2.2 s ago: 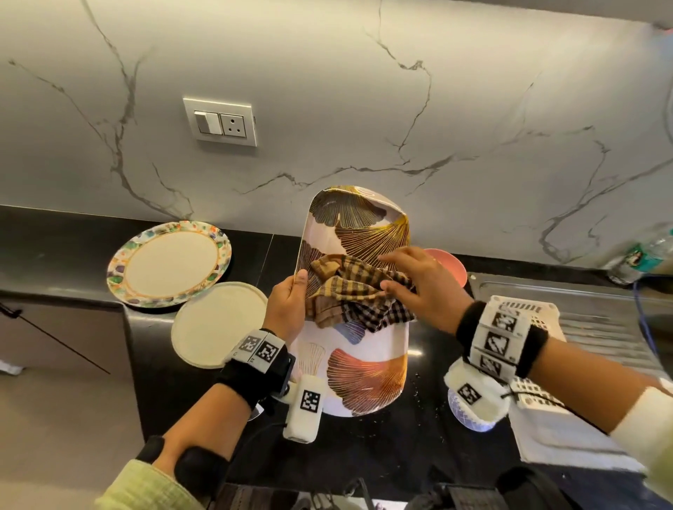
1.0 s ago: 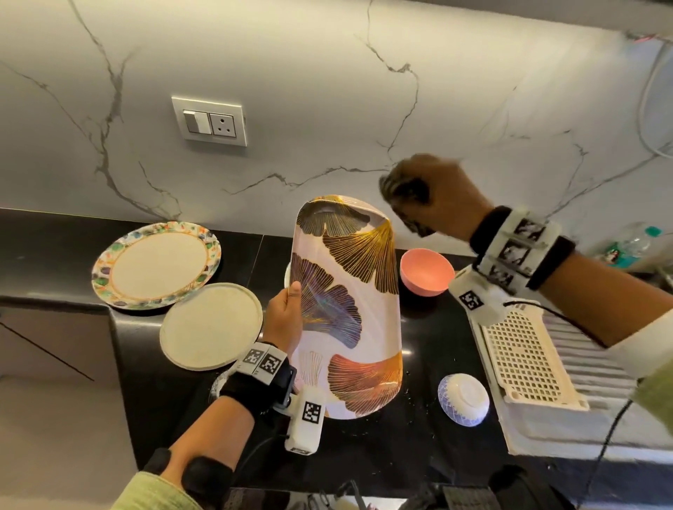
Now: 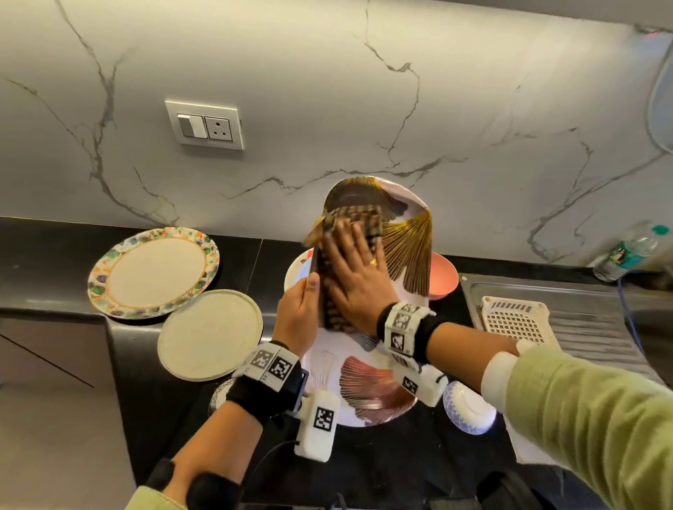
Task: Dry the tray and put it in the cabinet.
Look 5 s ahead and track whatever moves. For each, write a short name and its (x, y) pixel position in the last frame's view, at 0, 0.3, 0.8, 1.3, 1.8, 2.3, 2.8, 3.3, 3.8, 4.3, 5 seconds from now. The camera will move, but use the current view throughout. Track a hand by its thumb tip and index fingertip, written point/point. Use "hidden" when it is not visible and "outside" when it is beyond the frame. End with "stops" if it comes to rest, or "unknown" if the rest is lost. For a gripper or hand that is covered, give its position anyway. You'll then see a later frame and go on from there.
leaf-patterned rectangular tray: (371, 300) (360, 297) (355, 287) (341, 260) (320, 251) (310, 251) (323, 259) (372, 320) (370, 338) (369, 337) (329, 248)
brown checkered cloth: (347, 258) (340, 294) (375, 224) (331, 329) (368, 298) (360, 318) (397, 316) (356, 212) (388, 266) (408, 258) (375, 317)
left hand: (313, 273)/(328, 286) (307, 272)/(322, 280) (302, 263)/(314, 283) (280, 260)/(298, 264) (261, 255)/(279, 254) (253, 255)/(272, 258) (273, 259)/(287, 265) (332, 289)/(336, 303) (337, 301)/(337, 308) (327, 311)/(327, 319) (277, 255)/(286, 264)
right hand: (327, 280)/(328, 235) (328, 333)/(317, 290) (361, 246)/(355, 203) (339, 404)/(312, 358) (411, 328)/(364, 307) (363, 369)/(347, 332) (411, 345)/(393, 321) (367, 222)/(351, 189) (365, 250)/(353, 239) (405, 238)/(402, 221) (385, 304)/(381, 299)

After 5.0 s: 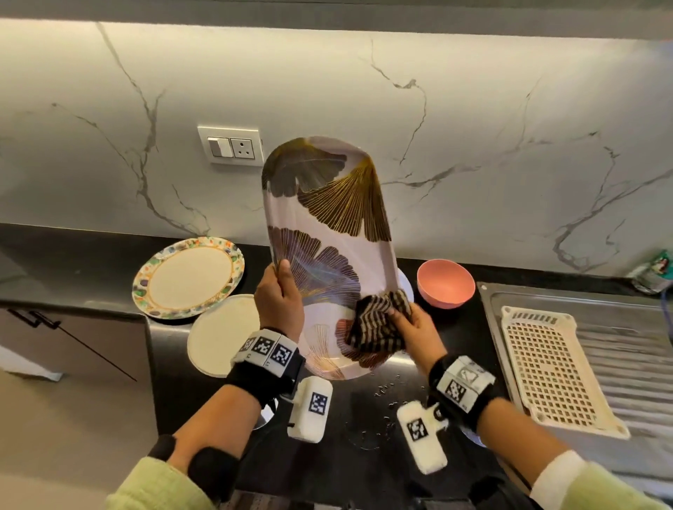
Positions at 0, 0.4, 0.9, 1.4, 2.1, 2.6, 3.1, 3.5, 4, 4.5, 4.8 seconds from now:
leaf-patterned rectangular tray: (331, 256) (366, 291) (346, 249) (359, 231) (410, 334) (396, 287) (369, 273) (390, 254) (383, 266) (383, 241) (396, 276)
brown checkered cloth: (379, 322) (412, 246) (391, 323) (434, 293) (432, 256) (433, 277) (433, 353) (477, 306) (463, 281) (540, 233) (464, 169)
left hand: (283, 262)/(292, 270) (319, 280)/(318, 288) (295, 253)/(303, 261) (312, 263)/(289, 257) (396, 251)/(378, 278) (331, 219)/(339, 256) (301, 222)/(318, 248) (322, 243)/(312, 253) (397, 313)/(388, 313) (382, 254)/(373, 263) (372, 218)/(380, 234)
right hand: (387, 309)/(385, 305) (417, 218)/(420, 215) (400, 297)/(398, 294) (445, 274)/(445, 264) (429, 238)/(421, 219) (449, 263)/(445, 256) (440, 340)/(438, 337) (478, 298)/(483, 295) (466, 265)/(469, 270) (547, 218)/(544, 216) (465, 179)/(480, 159)

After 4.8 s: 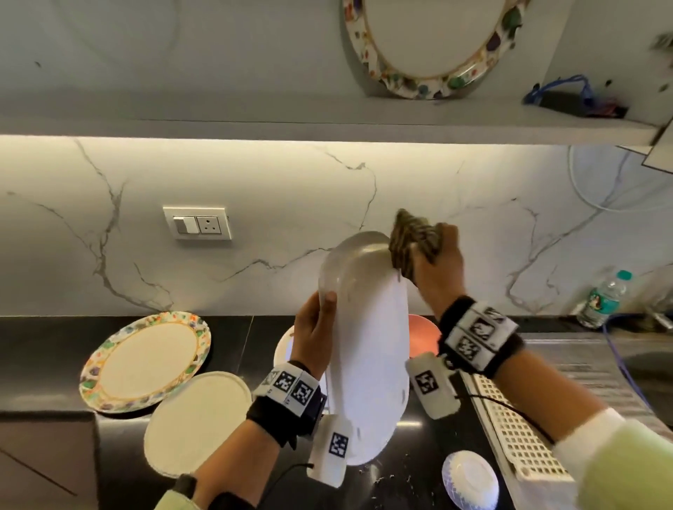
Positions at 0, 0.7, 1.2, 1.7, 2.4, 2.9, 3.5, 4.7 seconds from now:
leaf-patterned rectangular tray: (365, 347) (365, 369) (352, 342) (352, 354) (366, 370) (348, 337) (370, 355) (355, 346)
brown checkered cloth: (413, 242) (371, 263) (384, 252) (331, 262) (357, 267) (376, 405) (372, 258) (383, 395)
left hand: (336, 294)/(346, 306) (319, 295)/(335, 309) (313, 292)/(333, 298) (319, 283)/(341, 289) (311, 285)/(339, 297) (291, 283)/(318, 299) (323, 281)/(346, 315) (295, 289)/(319, 299)
right hand: (415, 251)/(425, 232) (365, 273)/(362, 248) (382, 257)/(377, 233) (329, 266)/(327, 229) (339, 289)/(336, 248) (363, 457)/(337, 421) (358, 275)/(354, 240) (365, 434)/(362, 385)

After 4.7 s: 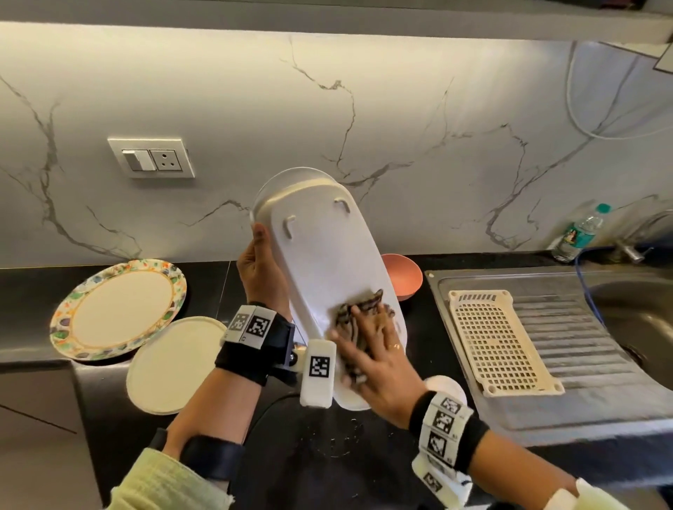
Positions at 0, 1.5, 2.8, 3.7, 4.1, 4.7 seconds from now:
leaf-patterned rectangular tray: (329, 282) (310, 270) (318, 233) (221, 226) (154, 230) outside
brown checkered cloth: (360, 329) (371, 355) (454, 241) (420, 227) (371, 221) (262, 203)
left hand: (261, 223)/(289, 234) (242, 218)/(272, 244) (186, 172)/(215, 213) (27, 230)/(88, 227) outside outside
right hand: (341, 366)/(338, 320) (355, 376)/(357, 338) (418, 247)/(437, 253) (373, 205)/(367, 213) (353, 166)/(342, 194) (197, 128)/(199, 174)

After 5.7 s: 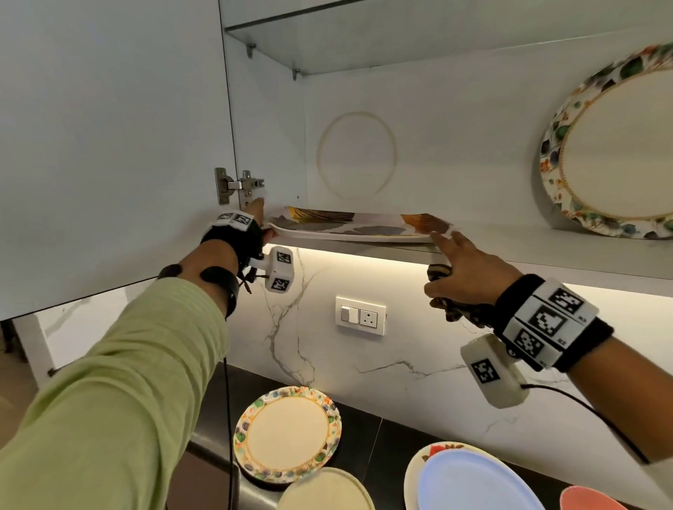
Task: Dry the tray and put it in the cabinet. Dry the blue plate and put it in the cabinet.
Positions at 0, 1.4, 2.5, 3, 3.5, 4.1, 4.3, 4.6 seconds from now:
leaf-patterned rectangular tray: (357, 225) (390, 227) hidden hidden hidden hidden hidden hidden
brown checkered cloth: (450, 294) (497, 336) outside outside outside outside outside (582, 473)
blue plate: (476, 487) (476, 487) outside (478, 509) outside outside outside outside
left hand: (265, 199)/(270, 218) (315, 249)/(296, 237) outside outside (418, 484)/(419, 494) (469, 508)/outside (478, 503)/outside (487, 489)/(502, 505)
right hand: (426, 290)/(431, 235) (460, 315)/(462, 276) outside outside outside outside outside outside/(575, 459)

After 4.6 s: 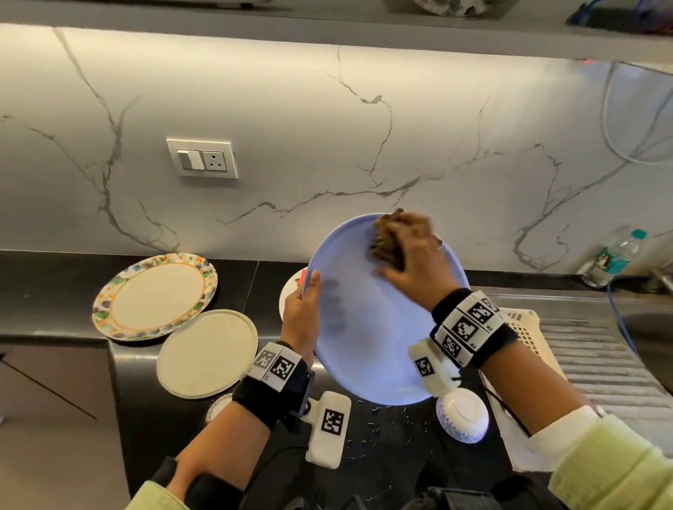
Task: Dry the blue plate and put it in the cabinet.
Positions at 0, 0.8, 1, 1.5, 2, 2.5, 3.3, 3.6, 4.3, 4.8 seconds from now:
brown checkered cloth: (388, 241) (394, 243) (376, 278) (382, 270) (393, 260) (362, 334) (372, 315) (386, 361) (407, 351) (456, 335)
blue plate: (386, 309) (385, 313) (379, 316) (377, 310) (383, 312) (393, 315) (411, 304) (393, 318) (377, 307) (362, 294)
left hand: (315, 272)/(330, 281) (317, 277)/(333, 291) (311, 281)/(326, 296) (317, 275)/(328, 303) (338, 267)/(335, 302) (324, 267)/(326, 304) (343, 256)/(340, 297) (318, 268)/(319, 306) (314, 261)/(314, 306) (296, 256)/(294, 296)
right hand: (380, 270)/(385, 232) (410, 260)/(409, 240) (366, 290)/(374, 258) (368, 288)/(380, 253) (362, 264)/(392, 236) (357, 368)/(333, 335) (351, 341)/(358, 293) (392, 414)/(364, 356) (408, 393)/(413, 330) (446, 339)/(439, 316)

